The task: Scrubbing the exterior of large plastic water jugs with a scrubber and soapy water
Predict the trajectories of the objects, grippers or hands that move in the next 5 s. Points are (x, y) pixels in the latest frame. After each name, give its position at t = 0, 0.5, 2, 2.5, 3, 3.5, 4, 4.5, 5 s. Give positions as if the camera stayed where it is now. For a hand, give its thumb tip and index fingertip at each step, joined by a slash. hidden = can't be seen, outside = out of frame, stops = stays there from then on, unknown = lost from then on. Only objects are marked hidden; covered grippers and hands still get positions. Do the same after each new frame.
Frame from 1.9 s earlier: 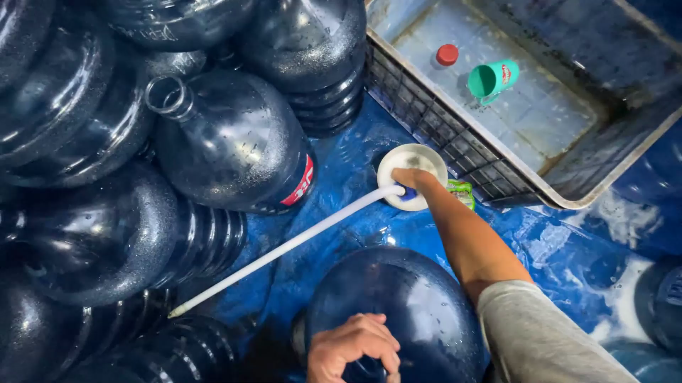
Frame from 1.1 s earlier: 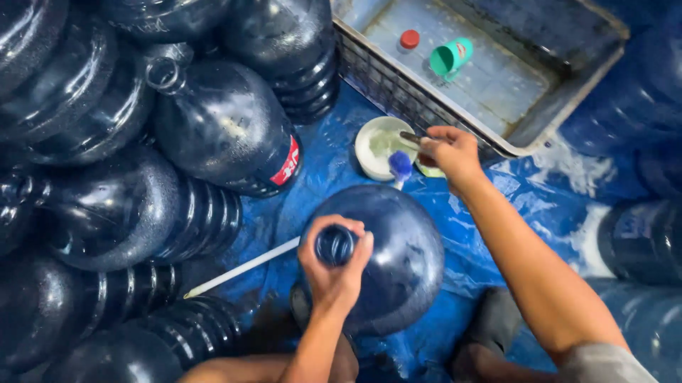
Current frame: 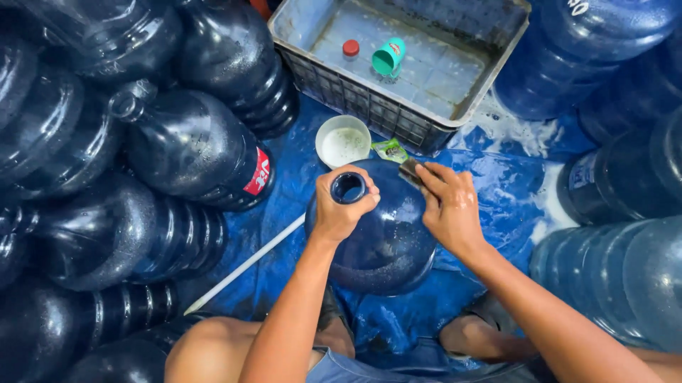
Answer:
small dark scrubbing pad: (412, 172) (414, 175) (381, 276) (375, 243) (387, 208) (413, 222) (407, 237) (391, 266) (359, 286)
left hand: (381, 196)/(373, 190) (369, 184)/(361, 179) (372, 223)/(365, 219) (361, 207)/(354, 204) (369, 201)/(355, 199) (350, 205)/(338, 203) (338, 197)/(323, 194) (335, 192)/(321, 187) (343, 188)/(332, 182)
right hand: (431, 188)/(416, 169) (430, 193)/(419, 172) (419, 304)/(387, 278) (413, 267)/(376, 246) (401, 233)/(385, 211) (427, 251)/(413, 232) (418, 258)/(411, 242) (400, 283)/(391, 272) (375, 318)/(359, 295)

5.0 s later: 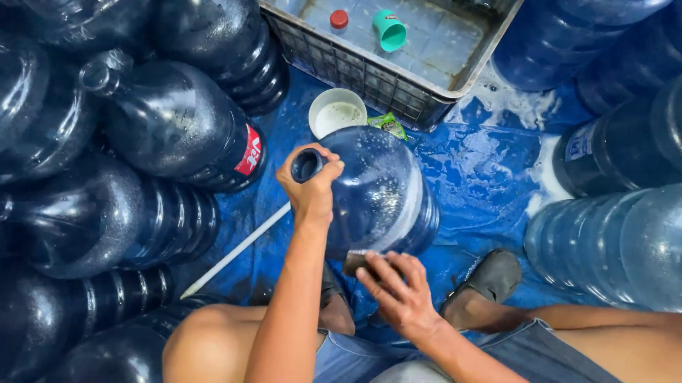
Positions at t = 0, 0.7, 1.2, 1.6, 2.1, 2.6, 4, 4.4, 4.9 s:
large blue plastic water jug: (368, 196) (371, 203) (370, 206) (367, 206) (383, 206) (379, 205) (371, 207) (386, 203) (388, 208)
small dark scrubbing pad: (360, 263) (411, 169) (398, 174) (406, 174) (392, 217) (382, 199) (398, 212) (382, 269) (386, 252)
left hand: (341, 162)/(330, 157) (344, 163)/(330, 157) (354, 164)/(342, 160) (358, 166)/(346, 161) (380, 166)/(364, 165) (355, 163)/(331, 152) (348, 172)/(334, 169) (349, 185)/(335, 173) (350, 172)/(335, 167)
right hand: (377, 294)/(360, 272) (434, 192)/(417, 171) (425, 203)/(398, 175) (431, 211)/(407, 178) (417, 258)/(389, 227) (386, 226)/(373, 201) (429, 236)/(400, 220) (416, 285)/(382, 275) (421, 282)/(382, 261)

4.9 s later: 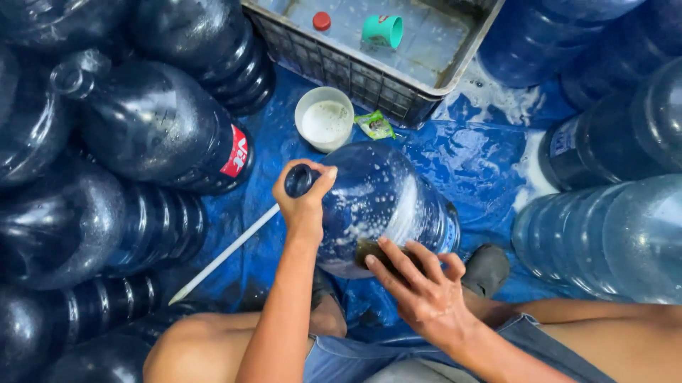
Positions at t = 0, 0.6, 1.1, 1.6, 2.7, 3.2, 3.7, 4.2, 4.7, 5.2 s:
large blue plastic water jug: (375, 209) (374, 217) (370, 214) (370, 214) (379, 216) (377, 216) (377, 216) (374, 216) (390, 224) (384, 233)
small dark scrubbing pad: (373, 253) (391, 186) (412, 204) (422, 182) (382, 226) (390, 236) (403, 233) (401, 256) (371, 261) (411, 184)
left hand: (336, 173)/(320, 168) (352, 186)/(342, 184) (342, 184)/(329, 180) (333, 183)/(317, 177) (337, 210)/(324, 192) (341, 181)/(323, 166) (318, 175)/(301, 172) (321, 177)/(309, 176) (363, 182)/(349, 179) (393, 187)/(373, 191)
right hand: (409, 282)/(369, 262) (422, 228)/(391, 185) (447, 237)/(415, 209) (431, 202)/(430, 178) (420, 251)/(383, 230) (426, 267)/(389, 244) (416, 254)/(405, 237) (423, 285)/(405, 263) (409, 292)/(368, 270) (420, 215)/(409, 184)

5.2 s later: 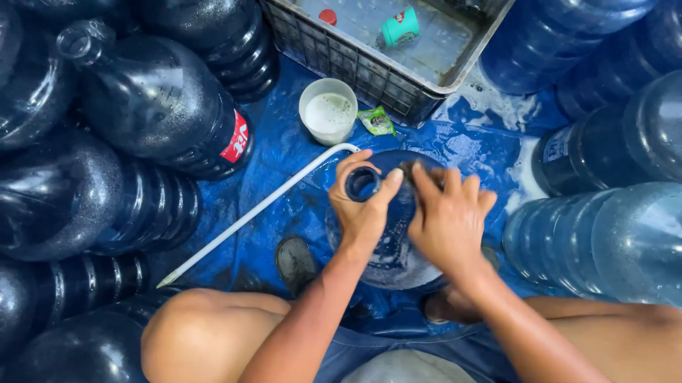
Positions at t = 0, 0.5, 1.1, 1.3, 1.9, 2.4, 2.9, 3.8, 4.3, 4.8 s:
large blue plastic water jug: (388, 218) (388, 214) (378, 207) (375, 199) (380, 204) (385, 204) (379, 204) (385, 217) (398, 226) (382, 212)
small dark scrubbing pad: (416, 172) (411, 192) (400, 237) (429, 163) (386, 205) (399, 238) (402, 248) (414, 194) (439, 179) (412, 211)
left hand: (399, 174)/(378, 176) (379, 159)/(355, 154) (337, 163)/(323, 156) (344, 166)/(328, 154) (343, 174)/(328, 161) (342, 170)/(332, 161) (332, 172)/(318, 159) (377, 199)/(363, 183) (389, 204)/(379, 189) (360, 160)/(342, 151)
right hand: (423, 203)/(413, 172) (438, 235)/(409, 195) (425, 257)/(405, 239) (442, 185)/(435, 160) (413, 233)/(381, 206) (424, 259)/(404, 244) (411, 269)/(400, 256) (424, 238)/(409, 193) (452, 220)/(437, 177) (435, 249)/(412, 213)

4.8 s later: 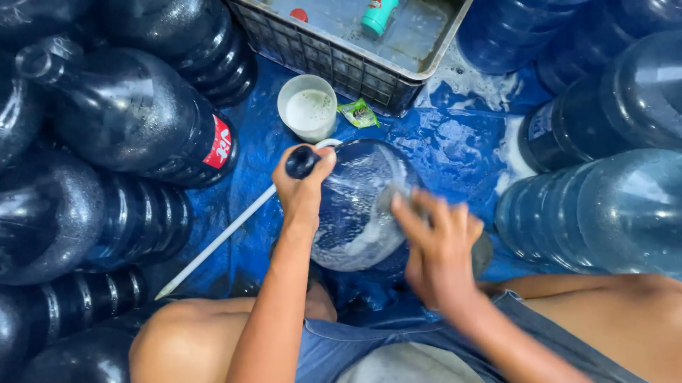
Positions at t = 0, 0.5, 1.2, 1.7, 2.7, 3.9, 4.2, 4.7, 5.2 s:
large blue plastic water jug: (364, 205) (357, 203) (354, 207) (362, 209) (374, 217) (365, 217) (357, 205) stops
small dark scrubbing pad: (392, 201) (394, 204) (390, 178) (402, 171) (400, 157) (417, 179) (372, 246) (382, 227) (399, 182)
left hand: (337, 155)/(319, 149) (314, 166)/(296, 158) (333, 178)/(316, 166) (340, 179)/(325, 169) (362, 183)/(346, 174) (332, 160)/(317, 156) (324, 161)/(309, 158) (328, 164)/(315, 159) (317, 163)/(303, 158)
right hand: (419, 237)/(392, 204) (410, 225)/(394, 209) (420, 205)/(390, 183) (431, 194)/(405, 173) (409, 189)/(391, 155) (430, 203)/(416, 178) (404, 271)/(366, 251) (410, 281)/(376, 232) (416, 203)/(407, 180)

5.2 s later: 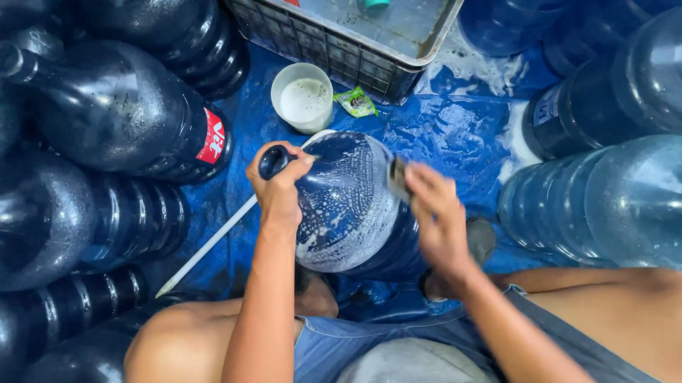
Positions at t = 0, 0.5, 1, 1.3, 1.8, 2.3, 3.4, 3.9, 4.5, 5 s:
large blue plastic water jug: (350, 203) (359, 208) (363, 214) (353, 202) (360, 192) (366, 201) (341, 196) (363, 217) (346, 202) (339, 203)
small dark scrubbing pad: (399, 178) (386, 149) (402, 150) (388, 237) (383, 178) (407, 133) (400, 197) (331, 156) (405, 176) (406, 189)
left hand: (312, 159)/(297, 154) (324, 164)/(309, 156) (332, 170)/(317, 161) (311, 161)/(297, 157) (355, 183)/(340, 173) (380, 200)/(371, 190) (311, 161)/(297, 163) (362, 194)/(350, 189) (319, 175)/(303, 172) (311, 179)/(295, 172)
right hand: (416, 199)/(406, 176) (410, 167)/(389, 144) (416, 166)/(408, 143) (398, 258)/(390, 243) (414, 213)/(380, 185) (424, 166)/(403, 134) (426, 225)/(395, 203) (357, 168)/(320, 164) (424, 207)/(406, 181) (416, 211)/(411, 188)

